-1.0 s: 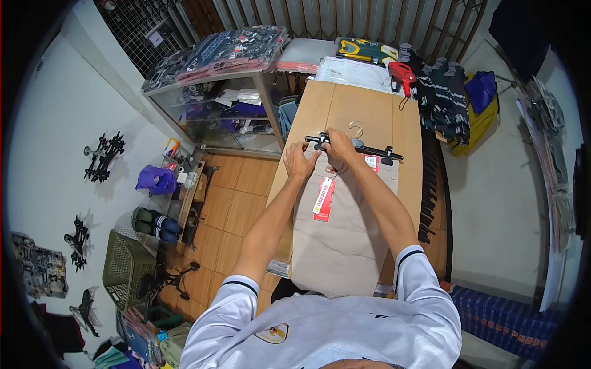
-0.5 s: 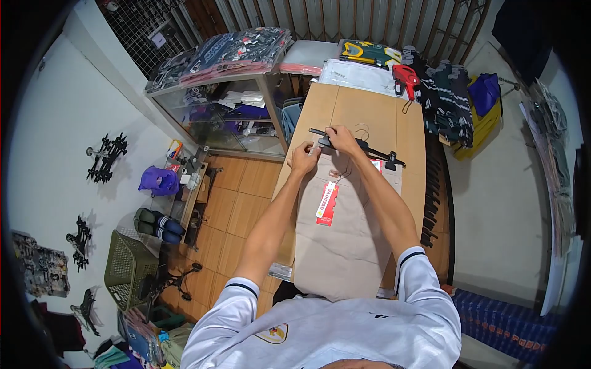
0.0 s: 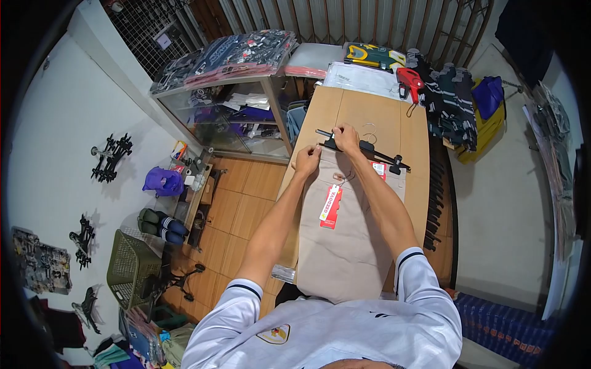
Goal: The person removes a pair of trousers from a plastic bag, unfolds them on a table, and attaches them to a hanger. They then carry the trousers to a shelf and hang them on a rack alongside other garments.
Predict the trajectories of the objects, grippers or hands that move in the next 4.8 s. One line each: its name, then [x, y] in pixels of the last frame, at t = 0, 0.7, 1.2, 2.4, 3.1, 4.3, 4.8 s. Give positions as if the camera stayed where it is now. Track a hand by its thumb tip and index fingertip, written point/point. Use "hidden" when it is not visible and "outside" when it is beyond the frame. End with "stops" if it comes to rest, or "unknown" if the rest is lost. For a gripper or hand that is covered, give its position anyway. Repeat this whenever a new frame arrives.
left hand: [320, 146]/[318, 150] [315, 149]/[311, 148] [317, 152]/[311, 150] [412, 142]/[393, 153] [412, 136]/[394, 150] [409, 144]/[399, 152] [319, 158]/[307, 151]
right hand: [335, 128]/[337, 131] [332, 140]/[333, 135] [402, 175]/[414, 169] [403, 173]/[402, 172] [405, 172]/[403, 171] [405, 171]/[405, 172] [404, 176]/[406, 170]

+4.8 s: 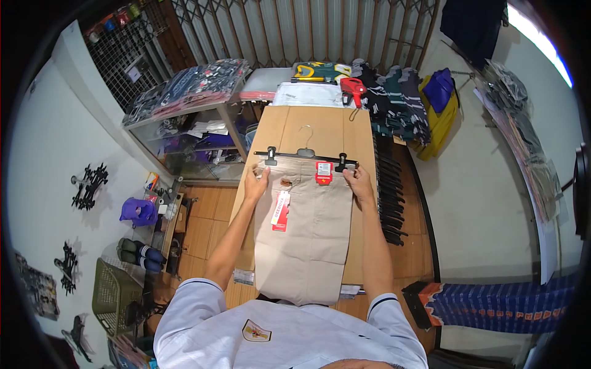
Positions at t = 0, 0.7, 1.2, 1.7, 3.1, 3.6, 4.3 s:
beige trousers with red tags: [304, 229] [303, 255] [317, 345] outside hidden hidden hidden
black clip hanger: [306, 156] [320, 195] [348, 335] outside hidden hidden hidden
left hand: [265, 168]/[255, 163] [246, 212]/[253, 213] [273, 341]/[279, 339] outside unknown
right hand: [343, 171]/[345, 166] [366, 244]/[373, 232] outside outside unknown

